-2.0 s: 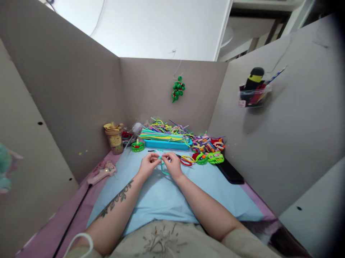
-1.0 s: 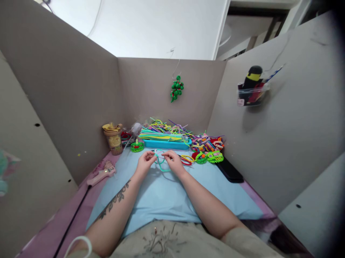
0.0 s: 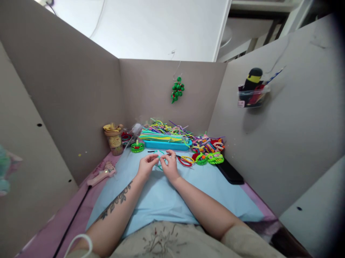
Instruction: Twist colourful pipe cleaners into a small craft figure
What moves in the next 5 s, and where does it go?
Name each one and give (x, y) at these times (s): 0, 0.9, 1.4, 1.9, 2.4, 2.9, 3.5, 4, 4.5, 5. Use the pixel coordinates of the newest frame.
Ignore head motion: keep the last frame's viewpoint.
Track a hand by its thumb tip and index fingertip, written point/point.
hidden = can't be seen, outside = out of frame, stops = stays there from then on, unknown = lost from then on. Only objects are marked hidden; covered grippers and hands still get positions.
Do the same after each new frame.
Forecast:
teal pipe cleaner: (160, 161) (157, 158) (159, 163) (160, 163) (152, 159) (151, 159) (161, 163) (164, 167) (159, 161) (161, 159)
left hand: (159, 159)/(158, 156) (157, 156)/(151, 152) (159, 157)/(153, 155) (160, 159)/(152, 153) (149, 152)/(142, 153) (149, 154)/(140, 151) (158, 157)/(152, 154) (161, 159)/(154, 155) (157, 156)/(151, 155) (160, 159)/(152, 156)
right hand: (162, 159)/(160, 159) (161, 160)/(160, 160) (161, 159)/(161, 159) (162, 158)/(161, 160) (161, 165)/(159, 166) (159, 164)/(157, 167) (162, 159)/(161, 160) (161, 159)/(160, 160) (160, 161)/(159, 159) (162, 159)/(162, 162)

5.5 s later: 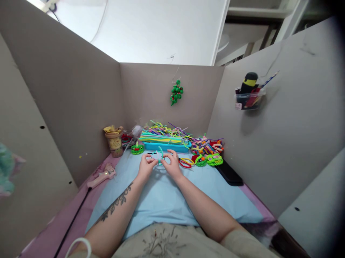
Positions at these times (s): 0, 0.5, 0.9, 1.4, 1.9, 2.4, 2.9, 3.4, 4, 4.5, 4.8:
right hand: (162, 160)/(163, 158) (163, 161)/(163, 162) (165, 158)/(163, 161) (162, 158)/(163, 161) (163, 158)/(164, 160) (162, 158)/(162, 162) (170, 157)/(168, 154) (170, 156)/(167, 155) (167, 160)/(165, 159) (167, 161)/(165, 158) (163, 165)/(162, 155)

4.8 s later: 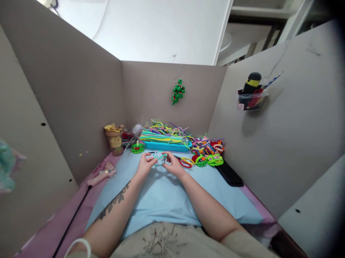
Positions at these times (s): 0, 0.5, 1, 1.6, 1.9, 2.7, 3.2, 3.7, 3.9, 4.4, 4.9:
teal pipe cleaner: (161, 159) (160, 158) (158, 156) (157, 158) (160, 162) (163, 165) (163, 168) (162, 164) (160, 161) (155, 159) (155, 157)
right hand: (163, 164)/(162, 154) (163, 161)/(165, 152) (163, 161)/(161, 162) (163, 161)/(159, 159) (163, 160)/(162, 159) (163, 160)/(163, 161) (162, 160)/(161, 161) (166, 157)/(161, 158) (166, 162)/(160, 157) (156, 170)/(154, 170) (159, 164)/(157, 158)

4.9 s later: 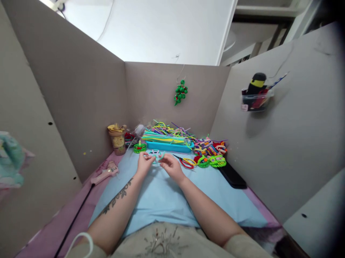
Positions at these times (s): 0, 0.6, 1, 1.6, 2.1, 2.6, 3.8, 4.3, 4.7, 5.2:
teal pipe cleaner: (157, 157) (162, 157) (163, 159) (163, 162) (165, 161) (163, 159) (161, 160) (161, 161) (163, 163) (164, 161)
left hand: (156, 157)/(149, 155) (161, 159)/(154, 156) (162, 161)/(155, 158) (163, 162)/(158, 158) (162, 161)/(158, 156) (163, 161)/(157, 155) (158, 157)/(153, 154) (159, 157)/(153, 155) (161, 159)/(156, 156) (162, 161)/(155, 157)
right hand: (161, 163)/(159, 157) (163, 160)/(163, 160) (164, 160)/(166, 161) (165, 160)/(165, 162) (167, 157)/(166, 161) (164, 159)/(165, 162) (175, 157)/(173, 158) (172, 158)/(170, 155) stops

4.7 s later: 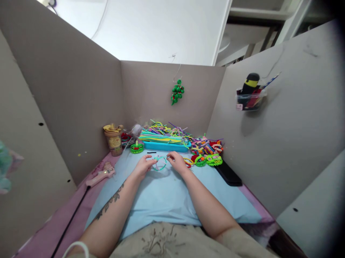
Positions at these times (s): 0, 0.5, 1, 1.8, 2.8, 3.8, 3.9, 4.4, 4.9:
right hand: (169, 158)/(167, 157) (168, 157)/(167, 157) (164, 162)/(166, 164) (162, 165)/(164, 161) (158, 164)/(160, 168) (162, 161)/(162, 163) stops

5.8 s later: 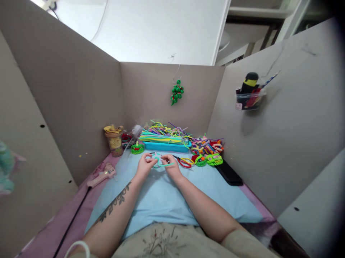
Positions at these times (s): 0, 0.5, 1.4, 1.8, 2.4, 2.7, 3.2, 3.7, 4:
right hand: (162, 161)/(161, 159) (163, 160)/(162, 161) (163, 161)/(164, 164) (165, 157)/(167, 161) (163, 158)/(163, 159) (170, 156)/(168, 152) (169, 157)/(165, 156) (167, 158)/(167, 157) (164, 160)/(165, 159)

